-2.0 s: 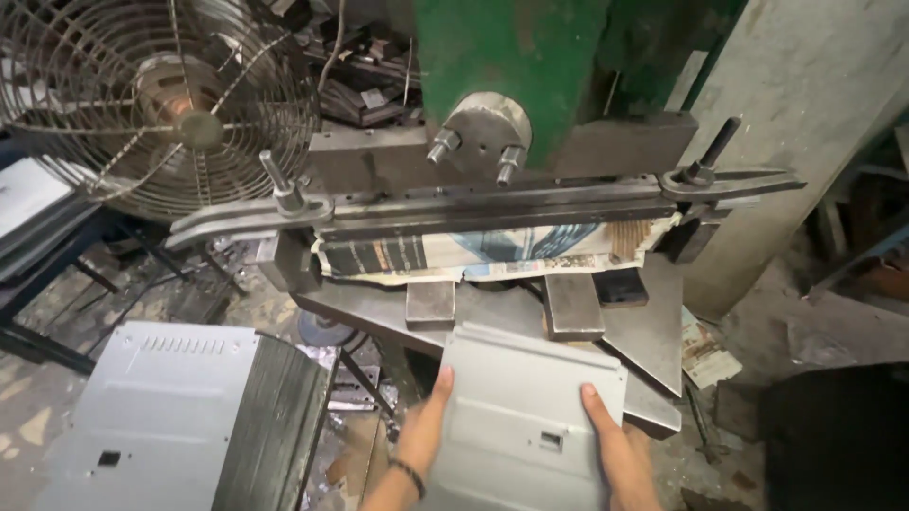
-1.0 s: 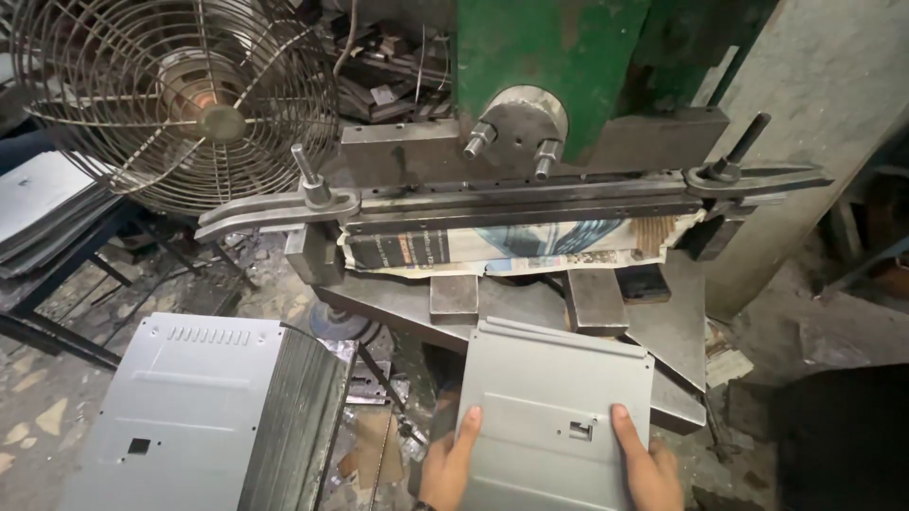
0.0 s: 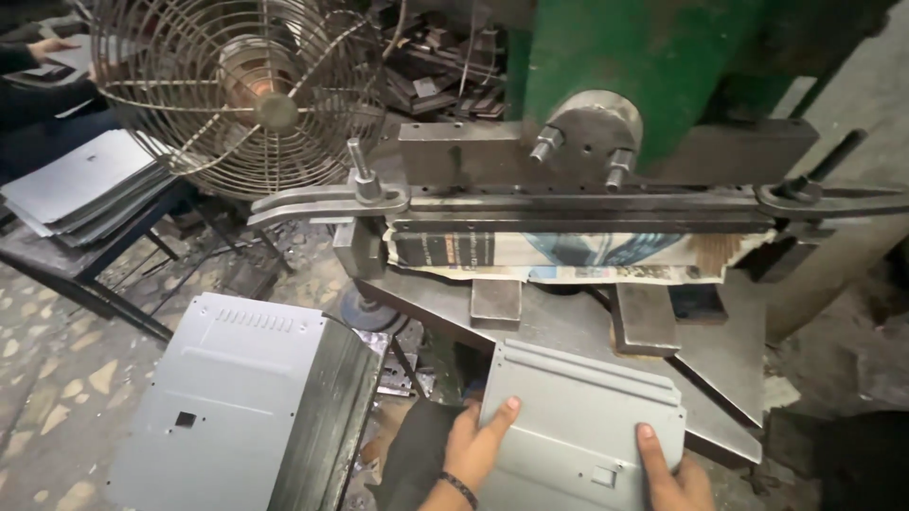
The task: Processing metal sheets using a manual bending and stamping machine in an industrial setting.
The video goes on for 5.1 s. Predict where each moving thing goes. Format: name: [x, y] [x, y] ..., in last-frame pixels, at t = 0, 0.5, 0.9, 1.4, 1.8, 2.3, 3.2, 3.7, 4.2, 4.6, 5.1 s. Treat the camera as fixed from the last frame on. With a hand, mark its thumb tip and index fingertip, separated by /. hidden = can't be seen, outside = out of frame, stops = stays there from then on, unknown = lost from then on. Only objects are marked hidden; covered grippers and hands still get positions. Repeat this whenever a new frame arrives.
stack of bent metal sheets: [579, 447] [585, 445] [587, 449] [594, 434] [592, 442] [590, 475] stops
grey vented metal sheet: [222, 400] [222, 400] [222, 400] [222, 400] [222, 400] [224, 401] [589, 310] [603, 312] [590, 370] [492, 374] [596, 304]
left hand: [513, 401]/[504, 402] [518, 400]/[516, 402] [515, 403]/[513, 401] [534, 373]/[525, 384] [524, 379]/[515, 384] [146, 389]/[122, 407] [495, 295]/[507, 324] [505, 290]/[506, 328] [477, 285]/[496, 319] [641, 317]/[604, 301] [495, 270]/[499, 284]
right hand: [647, 430]/[650, 433] [652, 426]/[662, 431] [674, 453]/[696, 464] [668, 454]/[669, 463] [674, 463]/[686, 465] [765, 490]/[735, 471] [668, 310]/[647, 315] [677, 309]/[662, 311] [746, 336]/[697, 347] [605, 383]/[575, 365] [687, 336]/[660, 324]

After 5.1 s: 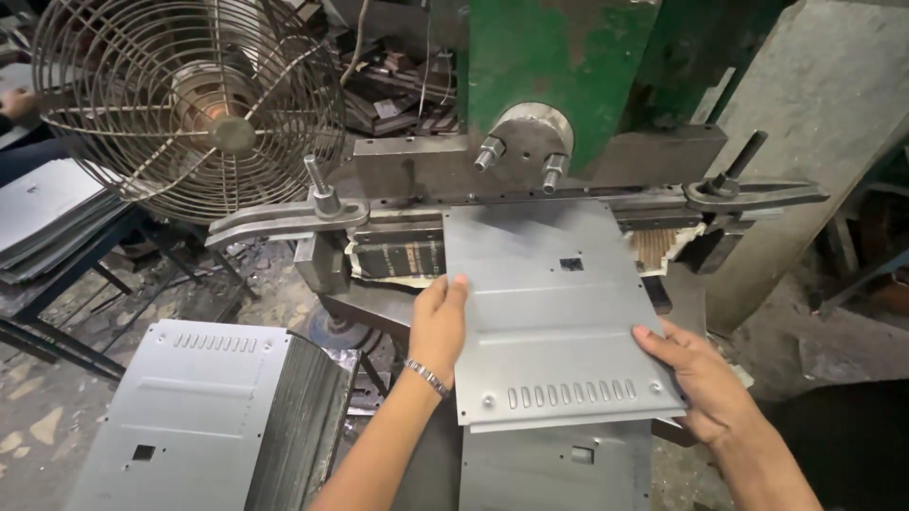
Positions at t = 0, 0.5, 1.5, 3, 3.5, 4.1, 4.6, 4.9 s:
grey vented metal sheet: [554, 305] [557, 305] [573, 307] [558, 465] stops
grey vented metal sheet: [185, 423] [185, 423] [185, 423] [316, 406] [562, 305] [565, 306] [561, 325] [556, 308]
left hand: [462, 279]/[468, 293] [466, 270]/[476, 283] [475, 275]/[477, 269] [263, 469]/[270, 452] [482, 302]/[495, 301] [481, 303]/[494, 304] [479, 321]/[485, 318] [463, 283]/[479, 303]
right hand: [642, 332]/[618, 323] [645, 328]/[623, 325] [673, 307]/[654, 299] [581, 413]/[544, 409] [639, 303]/[622, 313] [638, 305]/[621, 313] [650, 315]/[635, 309] [671, 306]/[634, 313]

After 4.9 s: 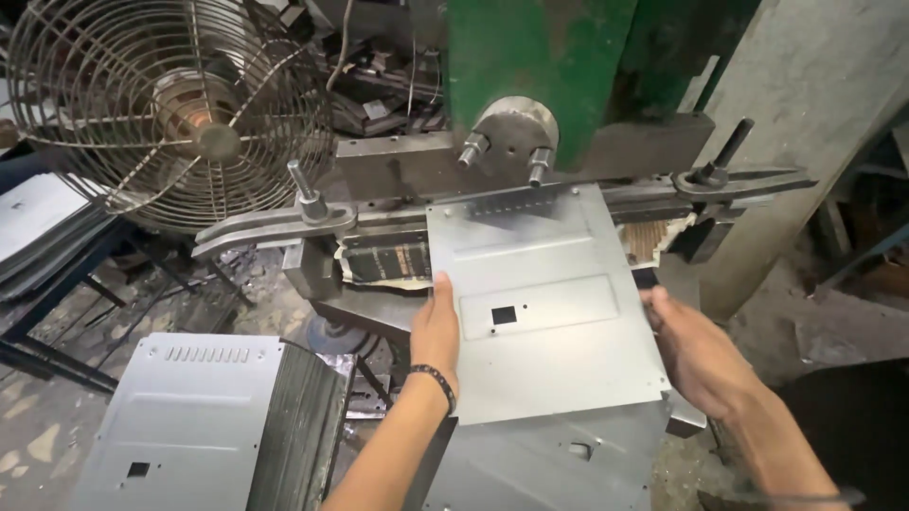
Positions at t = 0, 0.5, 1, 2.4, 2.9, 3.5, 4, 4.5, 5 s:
stack of bent metal sheets: [463, 369] [463, 369] [463, 369] [463, 369] [463, 369] [463, 369] [463, 369] [463, 369] [541, 422]
grey vented metal sheet: [540, 299] [467, 419] [549, 299] [552, 294] [538, 395] [552, 439] [589, 470] [568, 492] [543, 445]
left hand: [450, 279]/[468, 298] [490, 363]/[445, 355] [474, 276]/[434, 248] [466, 290]/[464, 284] [466, 392]/[431, 349] [469, 464]/[449, 438] outside/[460, 506] [487, 482]/[476, 441] [470, 415]/[469, 414]
right hand: [655, 292]/[620, 301] [685, 305]/[629, 310] [614, 316]/[597, 331] [630, 287]/[618, 287] [694, 378]/[702, 364] [653, 426]/[683, 426] [698, 447]/[702, 434] [649, 497]/[668, 491] [619, 453]/[629, 446]

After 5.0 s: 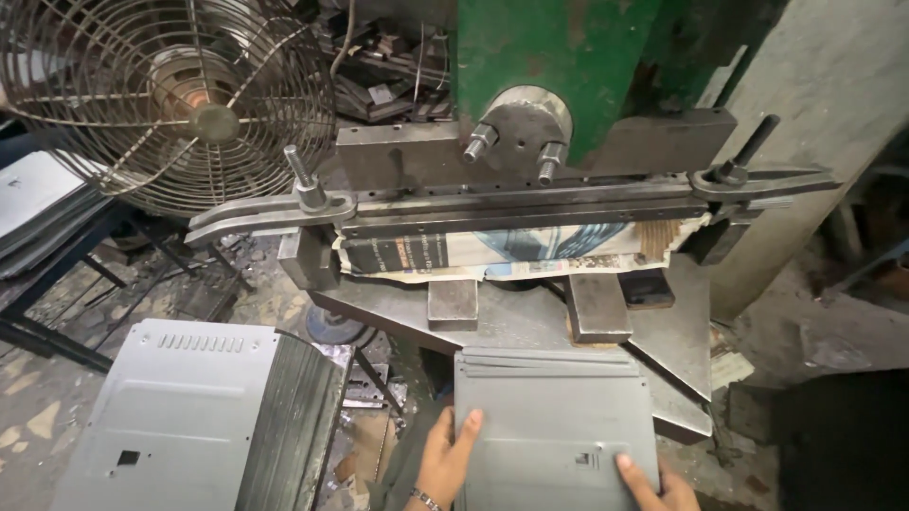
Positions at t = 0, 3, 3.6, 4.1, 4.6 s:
grey vented metal sheet: [172, 426] [262, 470] [558, 294] [572, 295] [575, 304]
left hand: [478, 416]/[477, 414] [176, 496]/outside [467, 295]/[483, 320] [482, 290]/[496, 315] [477, 307]/[480, 311]

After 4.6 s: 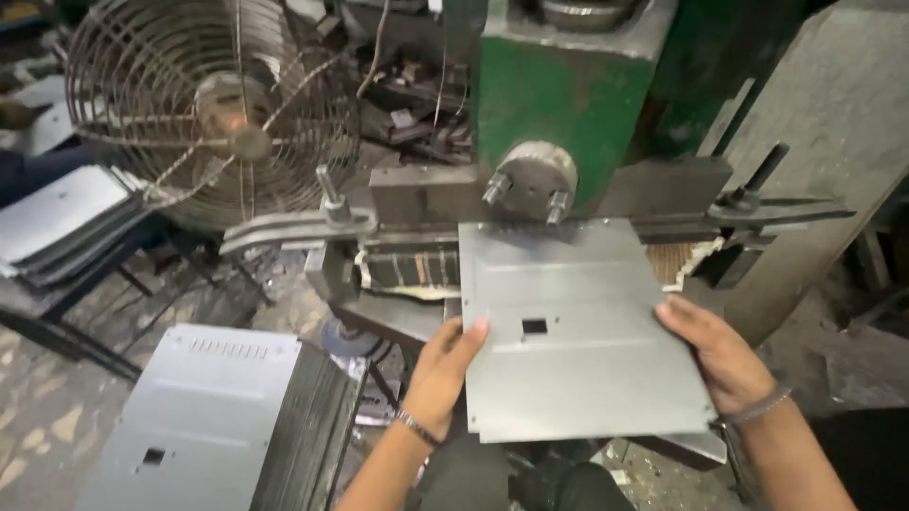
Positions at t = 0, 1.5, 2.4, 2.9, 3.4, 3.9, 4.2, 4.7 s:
grey vented metal sheet: [571, 321] [577, 324] [564, 330] [530, 450] [519, 443] [493, 466] stops
grey vented metal sheet: [195, 427] [195, 427] [195, 427] [195, 427] [197, 473] [356, 404] [536, 327] [558, 326]
left hand: [477, 320]/[480, 324] [483, 291]/[482, 310] [477, 316]/[480, 307] [399, 388]/[403, 379] [89, 480]/[90, 465] unknown
right hand: [644, 316]/[632, 312] [664, 341]/[655, 347] [638, 365]/[631, 352] [606, 494]/[602, 483] [594, 488]/[592, 463] [608, 429]/[587, 425] [622, 345]/[605, 345] [635, 335]/[623, 338]

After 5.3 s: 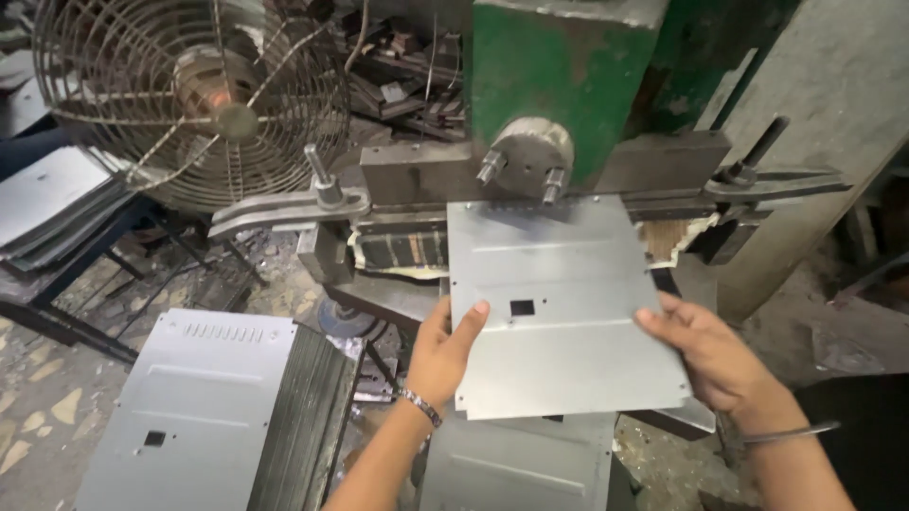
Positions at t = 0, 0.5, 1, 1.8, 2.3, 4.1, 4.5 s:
grey vented metal sheet: [557, 301] [552, 354] [454, 383] [562, 291] [565, 288] [547, 438] [547, 438]
grey vented metal sheet: [195, 412] [195, 412] [195, 412] [195, 412] [195, 412] [326, 407] [552, 291]
left hand: [483, 306]/[487, 301] [459, 285]/[450, 316] [577, 330]/[527, 319] [468, 242]/[471, 266] [468, 230]/[472, 253] [238, 501]/[243, 479] [472, 287]/[476, 271]
right hand: [642, 309]/[622, 298] [639, 435]/[622, 378] [536, 381]/[520, 361] [625, 249]/[607, 264] [626, 238]/[612, 247] [552, 354]/[523, 363] [627, 273]/[611, 278]

